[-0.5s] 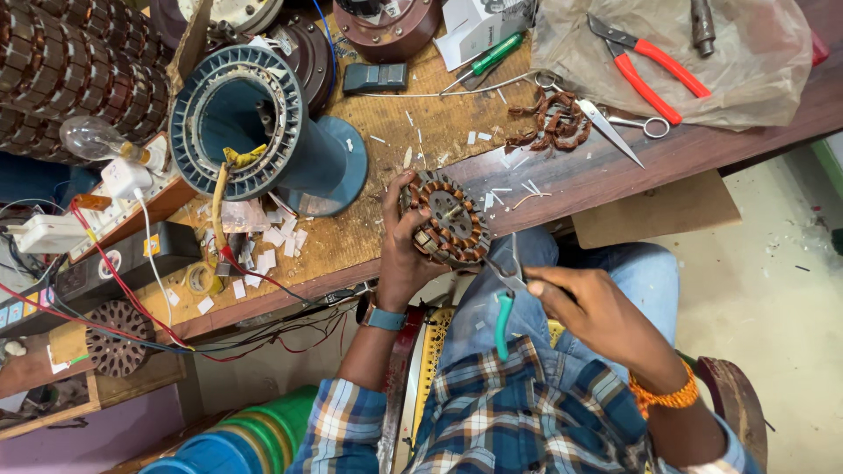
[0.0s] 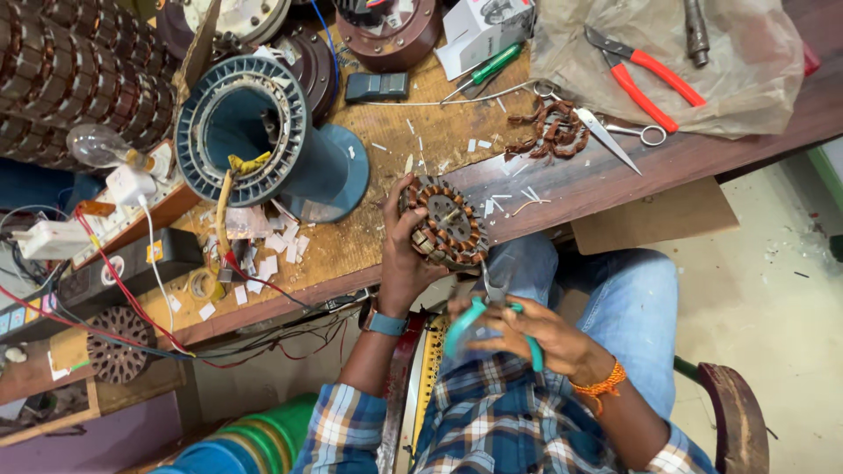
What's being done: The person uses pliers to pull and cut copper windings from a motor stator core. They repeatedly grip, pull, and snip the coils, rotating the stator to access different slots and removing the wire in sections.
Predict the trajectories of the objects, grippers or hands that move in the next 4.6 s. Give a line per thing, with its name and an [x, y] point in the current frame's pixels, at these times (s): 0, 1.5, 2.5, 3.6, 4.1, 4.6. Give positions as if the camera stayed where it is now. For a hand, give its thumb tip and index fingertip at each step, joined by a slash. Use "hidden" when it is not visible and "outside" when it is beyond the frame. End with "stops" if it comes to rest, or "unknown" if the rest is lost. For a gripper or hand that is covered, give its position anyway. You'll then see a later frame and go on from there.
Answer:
teal-handled pliers: [495, 305] [527, 283] [615, 164] [536, 303] [510, 286] [504, 296]
small copper coil piece: hidden [500, 249] [616, 125] [621, 118] stops
left hand: [473, 260]/[424, 206] [476, 251]/[433, 208] [491, 267]/[447, 200] [477, 269]/[436, 219] [476, 271]/[425, 223] [479, 273]/[435, 233]
right hand: [512, 316]/[470, 306] [517, 301]/[521, 292] [633, 155]/[641, 160] [560, 308]/[552, 281] [526, 294]/[527, 276] [497, 301]/[490, 286]

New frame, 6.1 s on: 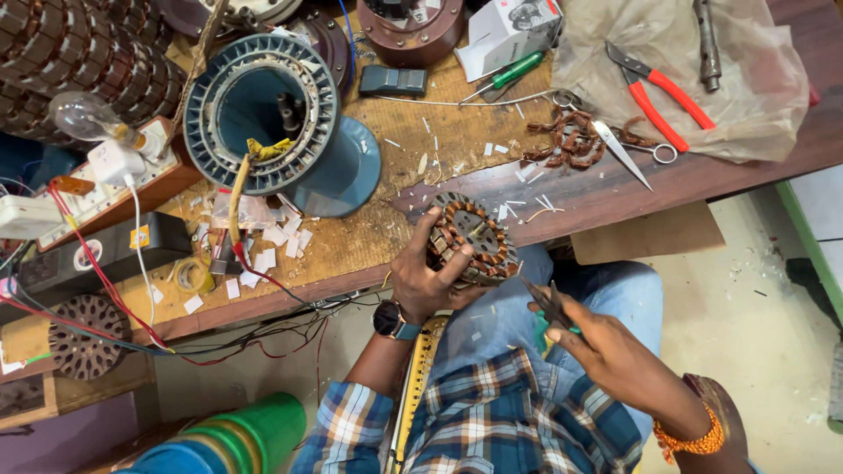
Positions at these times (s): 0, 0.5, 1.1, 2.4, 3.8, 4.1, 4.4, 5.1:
copper-wound motor stator: [472, 240] [473, 241] [494, 228] [478, 195] [488, 207] [488, 201] [491, 206] [496, 212]
teal-handled pliers: [552, 316] [540, 284] [559, 317] [571, 352] [531, 305] [532, 298] [536, 253] [539, 298]
left hand: [495, 284]/[468, 245] [497, 288]/[475, 251] [501, 282]/[468, 198] [500, 246]/[453, 154] [512, 263]/[480, 180] [510, 259]/[480, 178] [514, 260]/[485, 187] [513, 274]/[495, 194]
right hand: [547, 331]/[533, 287] [552, 305]/[539, 265] [560, 293]/[550, 302] [577, 328]/[555, 320] [545, 303]/[529, 289] [538, 295]/[520, 267] [543, 289]/[544, 234] [543, 289]/[519, 270]

